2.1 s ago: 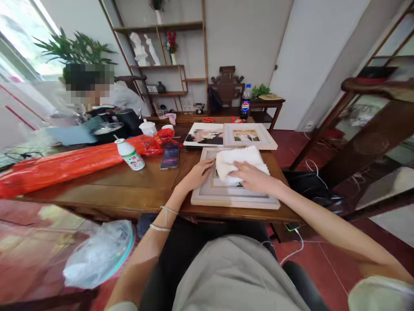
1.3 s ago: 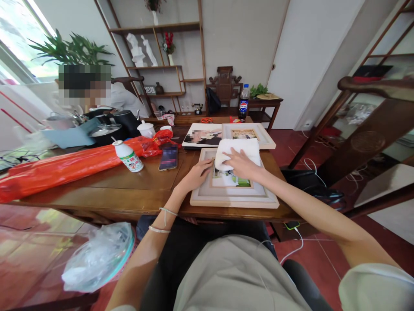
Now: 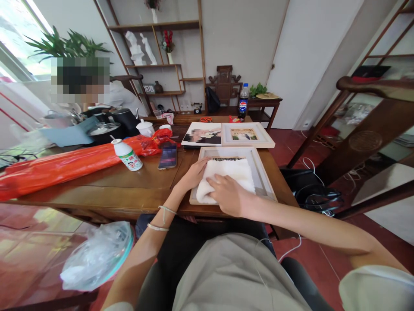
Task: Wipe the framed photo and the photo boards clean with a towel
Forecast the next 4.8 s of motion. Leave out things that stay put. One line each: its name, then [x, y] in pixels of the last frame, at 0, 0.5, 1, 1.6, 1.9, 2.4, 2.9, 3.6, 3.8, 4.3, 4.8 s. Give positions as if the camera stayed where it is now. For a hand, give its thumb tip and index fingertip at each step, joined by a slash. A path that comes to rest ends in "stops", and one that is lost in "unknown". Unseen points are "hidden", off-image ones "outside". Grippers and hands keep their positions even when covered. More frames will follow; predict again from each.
white towel: [226, 179] [218, 192] [282, 190] [253, 152] [249, 185] [246, 148] [224, 146] [245, 185] [244, 189] [221, 156] [263, 194]
left hand: [206, 165]/[213, 160] [207, 167]/[214, 162] [207, 168]/[214, 162] [206, 168]/[214, 161] [207, 168]/[214, 161] [212, 171]/[214, 161] [212, 171]/[214, 163] [212, 171]/[215, 162] [212, 170]/[215, 162] [199, 165]/[201, 153] [201, 161]/[195, 160]
right hand: [217, 198]/[211, 196] [204, 210]/[202, 208] [275, 209]/[261, 210] [252, 165]/[241, 163] [259, 201]/[241, 204] [250, 160]/[235, 156] [226, 159]/[215, 159] [244, 195]/[231, 195] [243, 199]/[226, 195] [218, 169]/[207, 166] [277, 206]/[264, 219]

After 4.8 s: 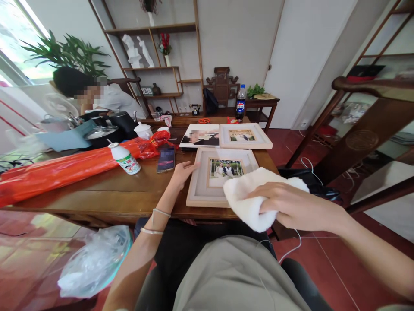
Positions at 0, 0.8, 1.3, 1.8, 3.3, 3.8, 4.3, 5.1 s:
white towel: [262, 195] [275, 191] stops
framed wedding photo with green garden scene: [226, 173] [191, 150] [237, 123] [263, 124] hidden [278, 118] [254, 137] [244, 135]
framed wedding photo with warm golden scene: [242, 135] [242, 135] hidden hidden [240, 111] [208, 161] [199, 183] [203, 189]
left hand: [200, 163]/[194, 161] [160, 143]/[154, 139] unknown
right hand: [275, 208]/[263, 221] [288, 215]/[277, 222] [304, 124]/[284, 128] [307, 139]/[303, 129] unknown

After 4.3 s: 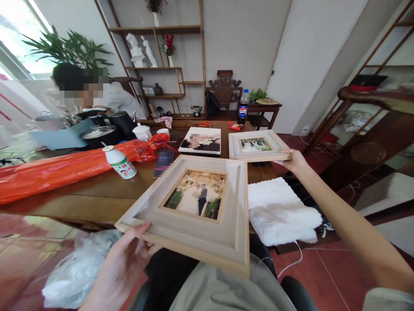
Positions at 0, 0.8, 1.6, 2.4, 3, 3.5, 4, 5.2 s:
white towel: [279, 212] [279, 212] [279, 212] [279, 212] [273, 189] [271, 190] [269, 187] [254, 156]
framed wedding photo with green garden scene: [256, 144] [246, 141] stops
framed wedding photo with warm golden scene: [196, 194] [200, 200] [202, 197] [204, 194] [227, 187] stops
left hand: [152, 227]/[149, 208] [163, 230]/[163, 218] [166, 226]/[168, 212] [169, 220]/[171, 209] [203, 213]/[205, 206] [196, 198]/[197, 193] [200, 182]/[212, 175] [197, 184]/[209, 175]
right hand: [282, 153]/[280, 147] [266, 146]/[268, 147] [265, 148]/[265, 150] [281, 240]/[266, 237] [294, 208]/[283, 204] [274, 210]/[262, 201] [272, 206]/[262, 198] [256, 167]/[246, 162]

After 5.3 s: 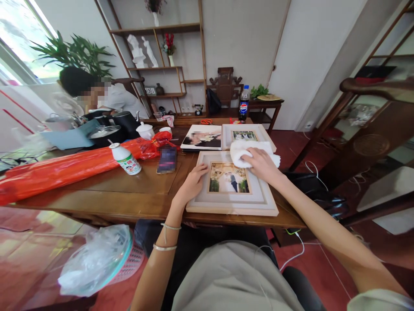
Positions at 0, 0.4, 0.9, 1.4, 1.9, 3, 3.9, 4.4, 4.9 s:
white towel: [252, 155] [255, 168] [255, 158] [252, 192] [255, 155] [247, 153] [239, 152] [228, 152] [249, 169]
right hand: [253, 163]/[242, 159] [256, 182]/[243, 178] [254, 169]/[242, 160] [252, 213]/[232, 206] [253, 166]/[241, 157] [242, 163]/[233, 157] [235, 163]/[225, 158] [225, 165]/[218, 163] [248, 182]/[235, 179]

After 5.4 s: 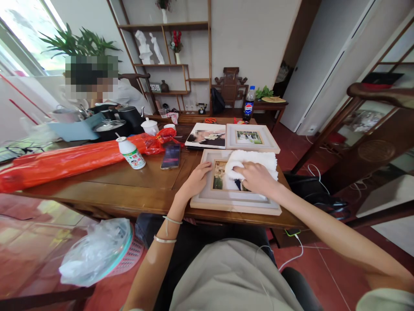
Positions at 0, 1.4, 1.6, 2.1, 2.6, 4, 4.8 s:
white towel: [251, 167] [259, 151] [257, 163] [256, 165] [253, 183] [256, 162] [245, 187]
right hand: [245, 178]/[235, 172] [254, 161]/[245, 155] [252, 176]/[242, 173] [253, 179]/[241, 172] [254, 198]/[237, 196] [257, 178]/[241, 173] [246, 210]/[227, 204]

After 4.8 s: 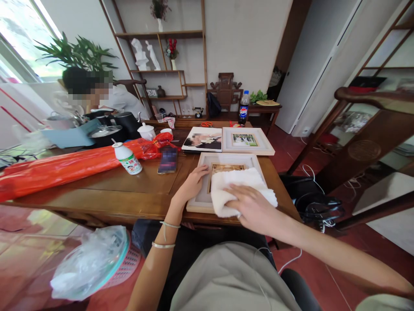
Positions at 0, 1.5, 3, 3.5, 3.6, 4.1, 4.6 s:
white towel: [241, 189] [235, 172] [251, 177] [225, 194] [226, 195] [269, 181] [214, 153]
right hand: [242, 211]/[223, 206] [229, 186]/[219, 183] [245, 192]/[233, 186] [207, 212]/[205, 210] [210, 212]/[206, 209] [273, 191]/[258, 187] [218, 162]/[209, 161]

